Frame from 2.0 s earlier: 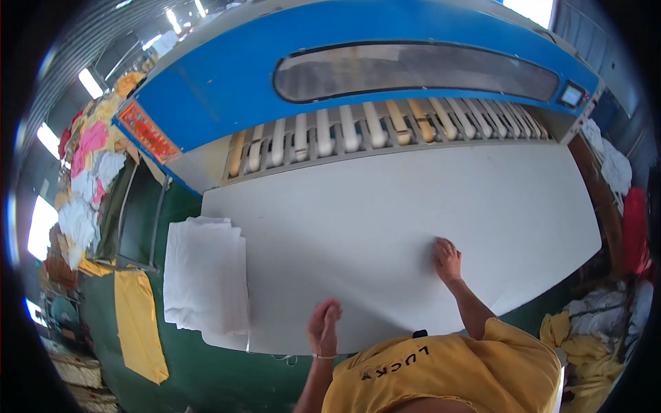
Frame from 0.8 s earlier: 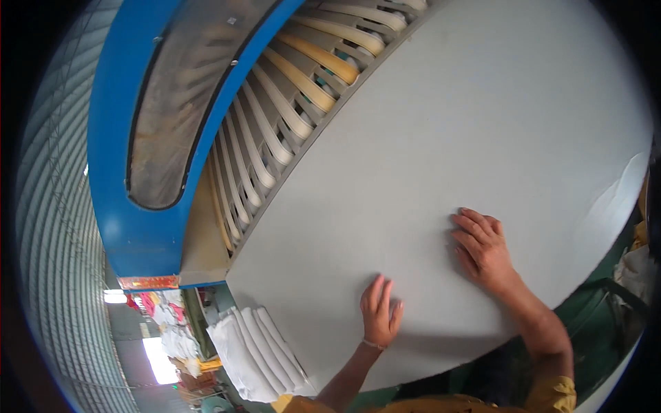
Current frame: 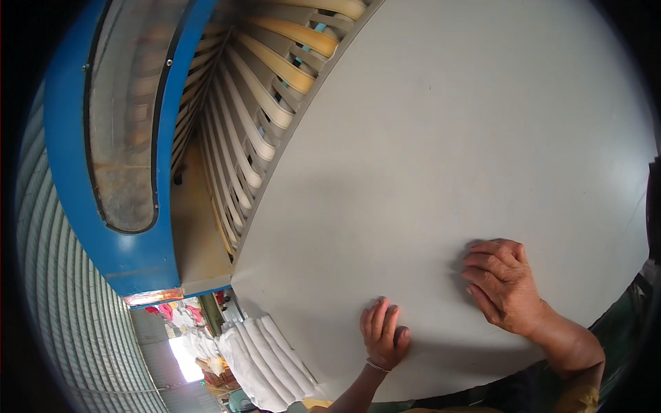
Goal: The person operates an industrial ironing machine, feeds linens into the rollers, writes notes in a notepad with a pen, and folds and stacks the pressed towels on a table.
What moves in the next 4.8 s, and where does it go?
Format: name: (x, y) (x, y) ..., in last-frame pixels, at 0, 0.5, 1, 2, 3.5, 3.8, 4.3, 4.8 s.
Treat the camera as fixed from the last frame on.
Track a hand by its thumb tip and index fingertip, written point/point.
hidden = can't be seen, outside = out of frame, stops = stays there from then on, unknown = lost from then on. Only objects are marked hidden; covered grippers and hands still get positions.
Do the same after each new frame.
white towel: hidden hidden hidden (221, 165) (279, 298) (308, 280) (322, 306) (270, 334)
left hand: (403, 329)/(392, 309) (404, 327)/(393, 305) (412, 317)/(404, 296) (408, 319)/(391, 306) (339, 348)/(344, 338) (372, 335)/(378, 336) (392, 367)/(404, 361) (290, 373)/(295, 364)
right hand: (475, 287)/(474, 275) (474, 282)/(472, 271) (482, 255)/(472, 246) (476, 200)/(474, 196) (314, 234)/(309, 228) (391, 203)/(404, 188) (423, 256)/(437, 263) (275, 276)/(276, 265)

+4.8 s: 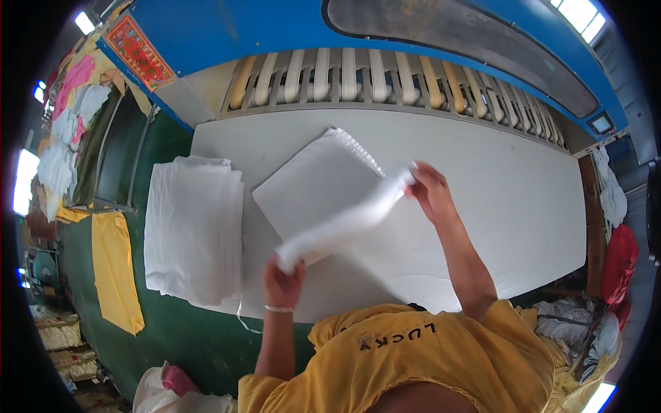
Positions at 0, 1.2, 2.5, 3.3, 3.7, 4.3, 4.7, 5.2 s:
white towel: (330, 201) (503, 214) stops
white towel: hidden hidden (356, 100) (363, 139) (369, 180) (381, 206) (361, 205) (529, 202)
left hand: (270, 256)/(283, 248) (416, 231)/(417, 215) (343, 252)/(344, 238) (408, 213)/(416, 194) (368, 239)/(359, 233) (316, 259)/(334, 253) (322, 233)/(317, 227) (507, 165)/(502, 147)
right hand: (416, 172)/(409, 167) (517, 269)/(510, 268) (451, 111)/(454, 116) (427, 209)/(421, 214) (451, 190)/(441, 188) (470, 177)/(456, 174) (406, 204)/(408, 204) (531, 254)/(526, 248)

